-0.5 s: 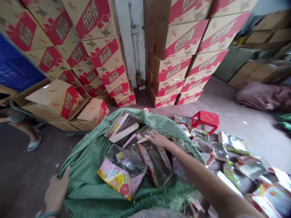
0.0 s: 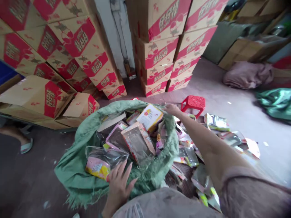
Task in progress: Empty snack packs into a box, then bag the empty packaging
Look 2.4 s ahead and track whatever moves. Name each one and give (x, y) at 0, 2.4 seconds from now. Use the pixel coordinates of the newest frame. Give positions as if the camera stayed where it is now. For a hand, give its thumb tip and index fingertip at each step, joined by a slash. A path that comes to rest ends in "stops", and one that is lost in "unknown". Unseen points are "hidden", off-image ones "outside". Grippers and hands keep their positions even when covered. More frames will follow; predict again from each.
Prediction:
green woven sack: (121, 154) (193, 168)
left hand: (131, 176)/(130, 164) (211, 185)/(204, 170)
right hand: (161, 109)/(164, 108) outside

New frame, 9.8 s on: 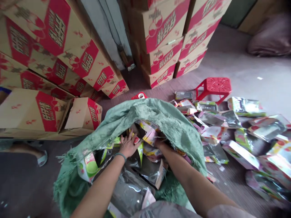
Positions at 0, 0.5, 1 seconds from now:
green woven sack: (132, 160) (133, 162) (140, 173)
left hand: (140, 141)/(137, 134) (139, 133)/(135, 124) unknown

